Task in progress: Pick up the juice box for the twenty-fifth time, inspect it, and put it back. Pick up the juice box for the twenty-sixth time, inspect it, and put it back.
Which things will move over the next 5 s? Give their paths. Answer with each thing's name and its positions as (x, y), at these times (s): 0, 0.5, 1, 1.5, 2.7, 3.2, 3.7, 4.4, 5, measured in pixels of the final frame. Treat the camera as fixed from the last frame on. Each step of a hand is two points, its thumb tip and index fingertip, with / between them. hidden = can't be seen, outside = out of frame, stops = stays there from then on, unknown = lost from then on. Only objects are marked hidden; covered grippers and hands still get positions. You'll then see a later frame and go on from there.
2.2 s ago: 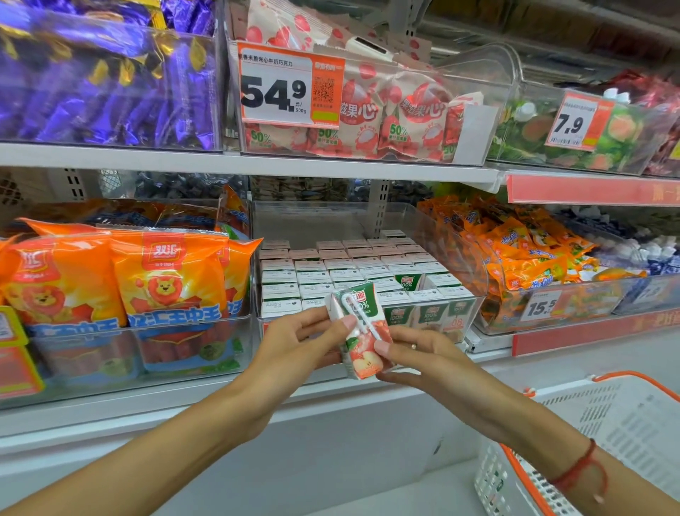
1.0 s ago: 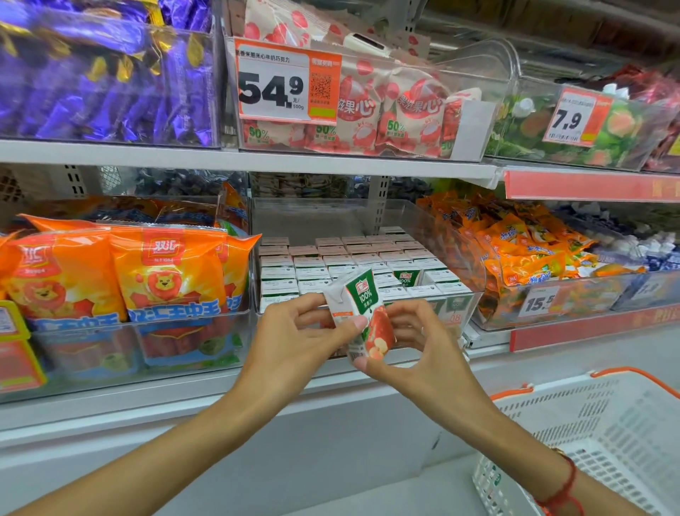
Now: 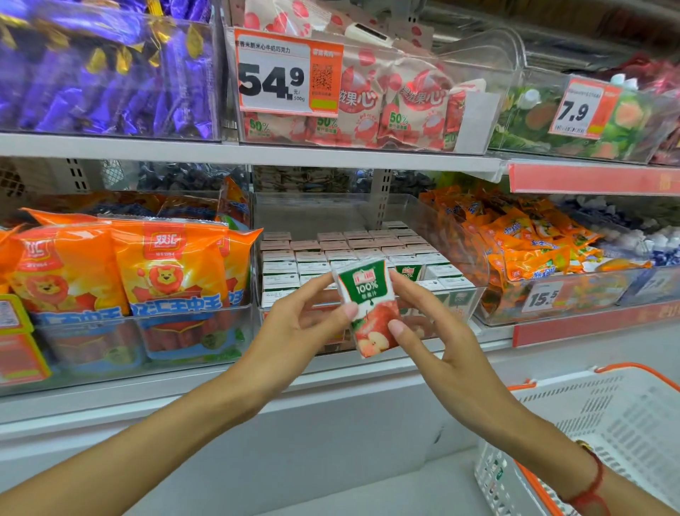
small apple juice box: (369, 307) (376, 319) (371, 320) (377, 292) (417, 275) stops
small apple juice box: (406, 264) (406, 264) (406, 264) (406, 264) (406, 264) (406, 264) (408, 257) (389, 292) (377, 341)
left hand: (357, 305)/(354, 265) (347, 301)/(356, 313) (354, 312)/(347, 315) (366, 297)/(365, 265) (418, 272)/(414, 268) (404, 265)/(397, 256) (415, 259)/(397, 255) (360, 263)/(369, 272) (371, 327)/(370, 330)
right hand: (393, 324)/(386, 272) (393, 300)/(381, 329) (392, 303)/(360, 311) (395, 306)/(388, 263) (433, 298)/(429, 282) (436, 300)/(433, 277) (430, 297)/(427, 274) (432, 284)/(408, 284) (385, 314)/(367, 332)

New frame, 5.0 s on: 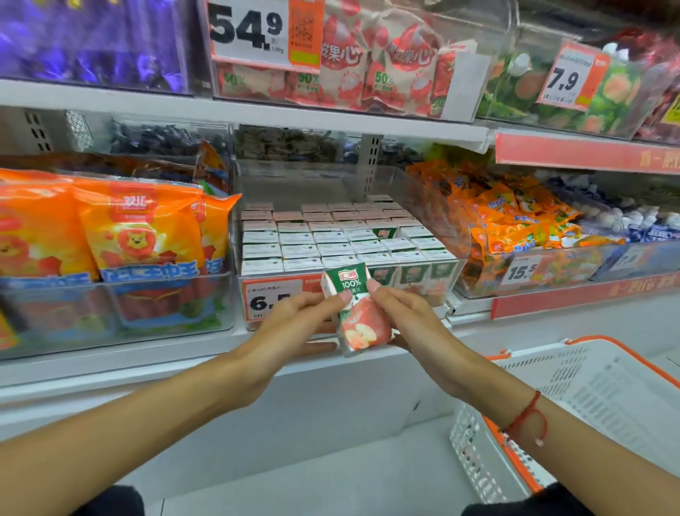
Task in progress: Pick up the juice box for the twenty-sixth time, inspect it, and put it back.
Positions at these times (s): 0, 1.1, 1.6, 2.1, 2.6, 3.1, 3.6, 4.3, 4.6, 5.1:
small apple juice box: (356, 307) (343, 304) (339, 285) (342, 280) (357, 273) (351, 278) (357, 285) (346, 271) (354, 271) (334, 271)
left hand: (349, 294)/(349, 298) (348, 280)/(354, 278) (330, 262)/(332, 257) (335, 268)/(339, 257) (355, 272)/(353, 266) (355, 299)/(354, 240) (367, 320)/(362, 251) (335, 251)/(340, 241) (333, 262)/(334, 272) (338, 249)/(336, 236)
right hand: (364, 281)/(347, 300) (359, 290)/(353, 304) (338, 328)/(352, 296) (360, 299)/(350, 285) (347, 309)/(368, 277) (374, 278)/(354, 281) (393, 277)/(371, 273) (372, 281)/(361, 257) (385, 264)/(363, 275) (356, 293)/(342, 272)

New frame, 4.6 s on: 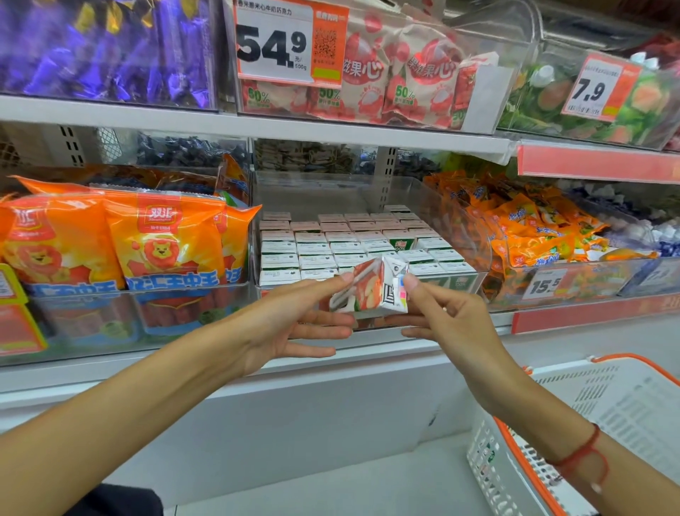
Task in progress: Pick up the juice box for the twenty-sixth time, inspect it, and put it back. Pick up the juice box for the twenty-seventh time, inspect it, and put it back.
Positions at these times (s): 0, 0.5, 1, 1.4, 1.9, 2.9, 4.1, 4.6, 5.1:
small apple juice box: (374, 285) (353, 284) (362, 285) (363, 276) (378, 293) (409, 226) (406, 245) stops
left hand: (353, 275)/(353, 285) (358, 263)/(356, 250) (357, 269)/(352, 271) (355, 271)/(348, 253) (372, 312)/(366, 260) (409, 231)/(404, 220) (405, 244)/(411, 240) (393, 235)/(388, 232) (397, 238)/(385, 234)
right hand: (406, 279)/(383, 290) (377, 308)/(361, 286) (380, 303)/(376, 283) (408, 282)/(378, 274) (395, 301)/(395, 256) (425, 272)/(421, 256) (425, 278)/(421, 260) (428, 274)/(422, 257) (426, 270)/(419, 258)

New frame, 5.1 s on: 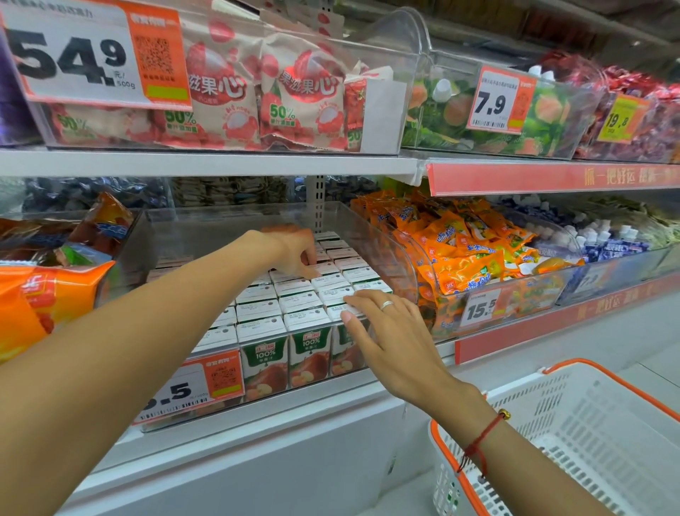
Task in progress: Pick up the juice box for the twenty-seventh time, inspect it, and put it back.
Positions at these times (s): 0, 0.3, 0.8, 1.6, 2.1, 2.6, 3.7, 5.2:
small apple juice box: (323, 269) (324, 255) (284, 286) (258, 403) (227, 374) (213, 388) (236, 358) (229, 380)
left hand: (321, 272)/(311, 267) (324, 251)/(312, 244) (249, 249)/(269, 259) (245, 396)/(255, 372) (216, 368)/(227, 349) (219, 356)/(223, 343) (233, 394)/(220, 324) (229, 419)/(216, 348)
right hand: (345, 312)/(342, 296) (347, 312)/(343, 294) (331, 291)/(327, 263) (275, 357)/(253, 378) (229, 425)/(235, 368) (221, 423)/(236, 368) (278, 349)/(260, 352) (262, 396)/(267, 335)

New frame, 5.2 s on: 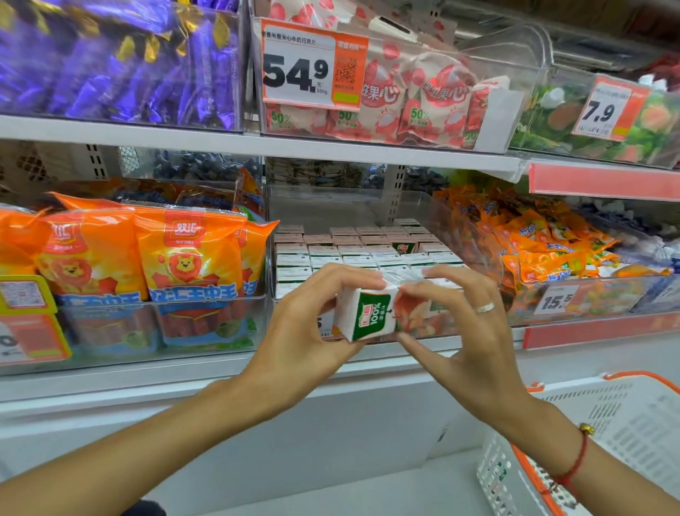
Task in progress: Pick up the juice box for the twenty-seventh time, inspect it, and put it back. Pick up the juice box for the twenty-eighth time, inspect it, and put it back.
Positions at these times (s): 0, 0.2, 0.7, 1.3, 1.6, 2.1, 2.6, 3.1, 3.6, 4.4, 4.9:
small apple juice box: (380, 311) (386, 305) (365, 309) (384, 334) (397, 307) (391, 292) (403, 222) (414, 239) (411, 249) stops
small apple juice box: (402, 243) (402, 243) (402, 243) (402, 243) (402, 243) (402, 243) (402, 243) (402, 243) (402, 243) (413, 221) (414, 303)
left hand: (381, 336)/(388, 283) (364, 334)/(391, 287) (352, 281)/(363, 290) (369, 313)/(392, 377) (393, 311)/(390, 260) (382, 295)/(368, 258) (406, 220)/(389, 203) (423, 243)/(419, 223) (406, 239)/(407, 234) (414, 205)/(404, 200) (386, 265)/(402, 281)
right hand: (399, 327)/(412, 283) (411, 324)/(429, 273) (404, 325)/(389, 313) (416, 304)/(407, 334) (428, 287)/(387, 319) (421, 280)/(417, 273) (430, 275)/(424, 268) (431, 278)/(425, 268) (436, 280)/(424, 268) (438, 280)/(429, 267) (411, 297)/(397, 301)

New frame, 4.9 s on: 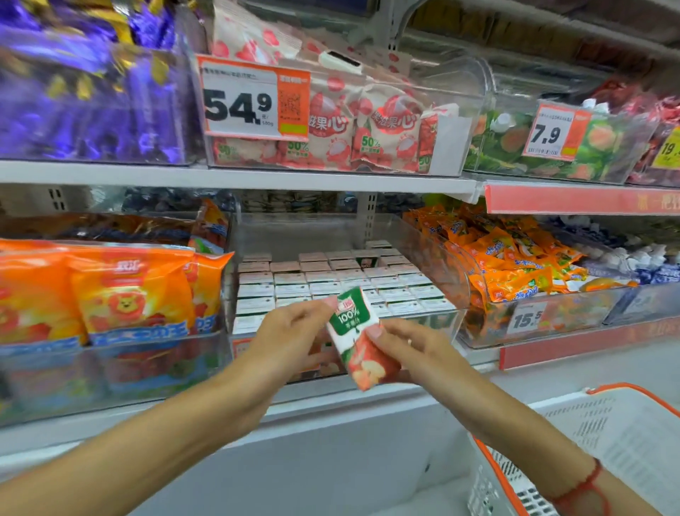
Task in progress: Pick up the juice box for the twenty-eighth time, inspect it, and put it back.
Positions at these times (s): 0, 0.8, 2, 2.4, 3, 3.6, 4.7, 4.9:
small apple juice box: (361, 338) (323, 387) (311, 345) (317, 341) (306, 350) (322, 338) (340, 356) (340, 351)
left hand: (336, 297)/(354, 313) (325, 352)/(328, 346) (307, 323)/(308, 336) (305, 322)/(306, 324) (326, 348)/(309, 301) (333, 375)/(319, 303) (325, 375)/(336, 335) (332, 371)/(340, 327)
right hand: (363, 329)/(350, 334) (335, 358)/(335, 372) (315, 392)/(335, 333) (340, 358)/(346, 330) (343, 347)/(327, 345) (343, 392)/(347, 320) (369, 375)/(364, 329) (373, 368)/(371, 323)

